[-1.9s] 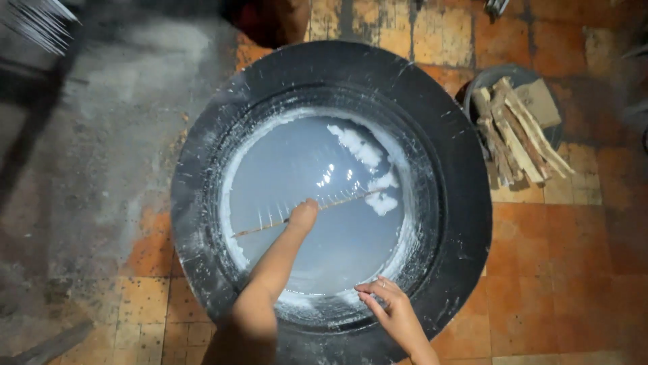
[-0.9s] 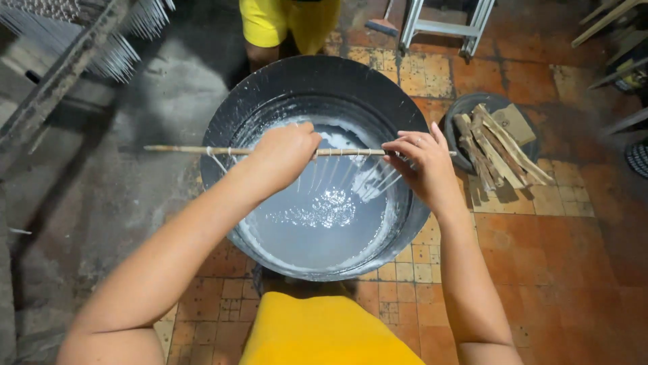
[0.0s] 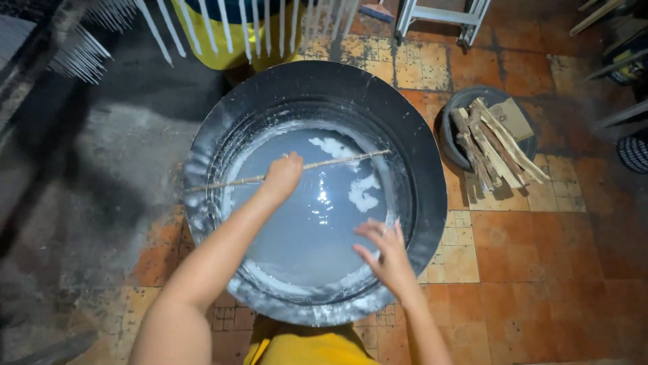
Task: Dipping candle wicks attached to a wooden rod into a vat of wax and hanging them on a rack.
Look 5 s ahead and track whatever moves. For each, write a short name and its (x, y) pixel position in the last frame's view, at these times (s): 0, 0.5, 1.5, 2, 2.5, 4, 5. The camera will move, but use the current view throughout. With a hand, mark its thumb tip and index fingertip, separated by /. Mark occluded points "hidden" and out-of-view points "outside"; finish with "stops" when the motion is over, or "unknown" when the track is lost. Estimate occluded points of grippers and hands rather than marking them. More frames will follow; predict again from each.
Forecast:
wooden rod with candle wicks: (289, 170) (302, 211) (298, 187) (317, 185) (341, 216) (298, 209) (310, 182)
left hand: (294, 167)/(294, 168) (302, 209)/(304, 205) (287, 196)/(295, 188) (313, 183)/(313, 186) (340, 211)/(347, 219) (302, 206)/(303, 200) (312, 181)/(315, 180)
right hand: (353, 249)/(353, 234) (340, 248)/(338, 239) (344, 271)/(340, 262) (397, 241)/(394, 233) (484, 198)/(489, 187) (412, 249)/(408, 234) (441, 262)/(439, 248)

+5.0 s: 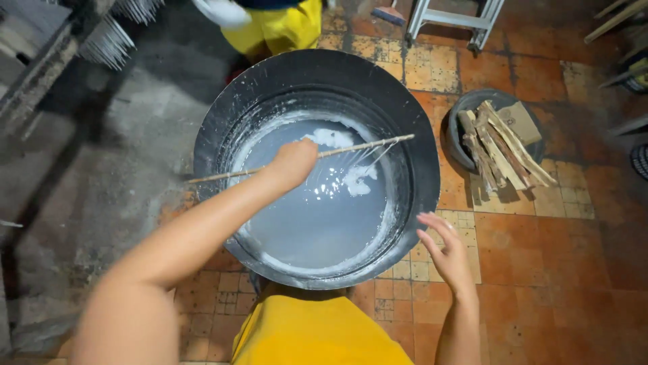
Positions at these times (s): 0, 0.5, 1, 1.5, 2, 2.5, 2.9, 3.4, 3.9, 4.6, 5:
wooden rod with candle wicks: (301, 158) (305, 147) (273, 154) (114, 205) outside outside outside outside outside outside outside
left hand: (302, 158)/(306, 156) (297, 140)/(309, 146) (285, 184)/(289, 152) (107, 216)/(144, 197) outside outside outside outside outside outside outside
right hand: (418, 233)/(416, 219) (460, 150)/(474, 122) (418, 141)/(423, 127) (291, 171)/(300, 128) outside outside outside outside outside outside outside

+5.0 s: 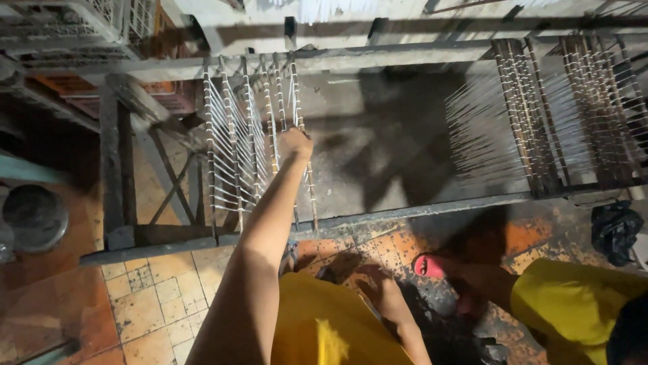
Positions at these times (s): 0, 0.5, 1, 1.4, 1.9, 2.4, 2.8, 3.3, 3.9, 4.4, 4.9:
wooden rod with candle wicks: hidden hidden hidden hidden hidden hidden (510, 116) (464, 126) (488, 141) outside outside
left hand: (312, 135)/(302, 143) (307, 136)/(296, 139) (228, 175)/(229, 169) (268, 188)/(278, 178) (361, 182)/(359, 181) (510, 151)/(506, 150) (529, 140)/(508, 143) (463, 146)/(451, 144) (459, 148)/(459, 143) outside outside
right hand: (358, 282)/(354, 271) (343, 283)/(342, 268) (313, 274)/(309, 268) (302, 261)/(300, 252) (411, 212)/(416, 206) (529, 176)/(559, 167) (530, 173)/(559, 166) (537, 186)/(550, 187) (442, 304)/(461, 292) outside outside

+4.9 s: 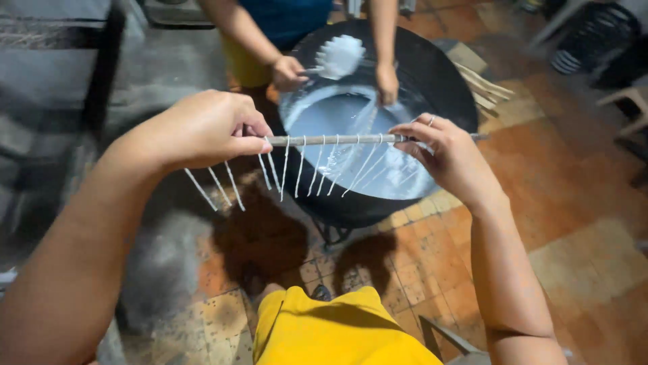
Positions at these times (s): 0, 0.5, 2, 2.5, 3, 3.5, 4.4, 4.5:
wooden rod with candle wicks: (299, 141) (392, 106) (423, 102) (426, 123) (428, 126) (423, 127) (351, 160) (351, 163)
left hand: (266, 151)/(264, 150) (358, 120)/(356, 101) (413, 112)/(409, 108) (411, 139)/(408, 136) (417, 137)/(414, 135) (407, 143)/(406, 140) (339, 169)/(342, 163) (339, 172)/(343, 168)
right hand: (395, 147)/(389, 135) (497, 138)/(490, 117) (478, 96)/(477, 80) (439, 127)/(434, 115) (435, 129)/(431, 124) (443, 125)/(438, 116) (411, 144)/(404, 141) (409, 144)/(402, 141)

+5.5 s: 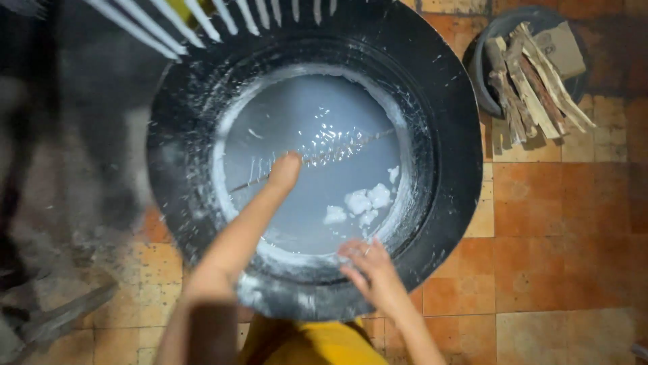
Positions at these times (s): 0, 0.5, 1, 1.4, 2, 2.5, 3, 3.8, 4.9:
wooden rod with candle wicks: (309, 160) (313, 204) (312, 276) (313, 290) (322, 303) (329, 287) (328, 290) (316, 314) (306, 311)
left hand: (287, 168)/(294, 165) (294, 196)/(291, 191) (292, 267)/(290, 258) (294, 298)/(285, 287) (291, 289)/(294, 304) (309, 284)/(306, 287) (318, 287)/(307, 289) (282, 309)/(286, 321) (279, 302)/(277, 318)
right hand: (341, 272)/(338, 257) (403, 232)/(408, 207) (375, 283)/(369, 280) (337, 264)/(334, 228) (268, 337)/(276, 326) (279, 279)/(276, 250) (275, 266)/(293, 260) (312, 252)/(316, 234) (281, 267)/(300, 260)

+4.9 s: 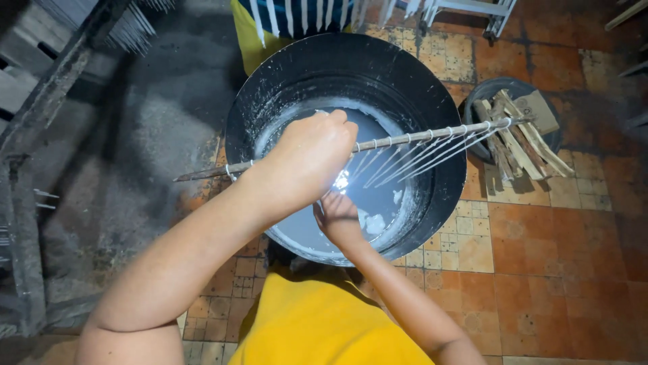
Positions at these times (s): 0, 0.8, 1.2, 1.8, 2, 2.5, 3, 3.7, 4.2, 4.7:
wooden rod with candle wicks: (354, 148) (354, 149) (346, 151) (362, 149) (351, 134) (341, 143) (336, 178) (347, 143) (373, 114) (369, 118)
left hand: (339, 145)/(339, 149) (345, 156)/(336, 152) (337, 155)/(328, 150) (348, 157)/(341, 147) (343, 140)/(340, 132) (329, 145)/(328, 146) (326, 178)/(326, 179) (327, 140)/(332, 141) (358, 117)/(352, 109) (399, 132)/(389, 108)
right hand: (315, 203)/(330, 198) (345, 205)/(350, 182) (409, 158)/(416, 135) (416, 160)/(417, 140) (441, 136)/(436, 117) (384, 192)/(384, 189) (376, 195)/(377, 199) (398, 166)/(401, 140) (427, 120)/(409, 108) (428, 129)/(415, 112)

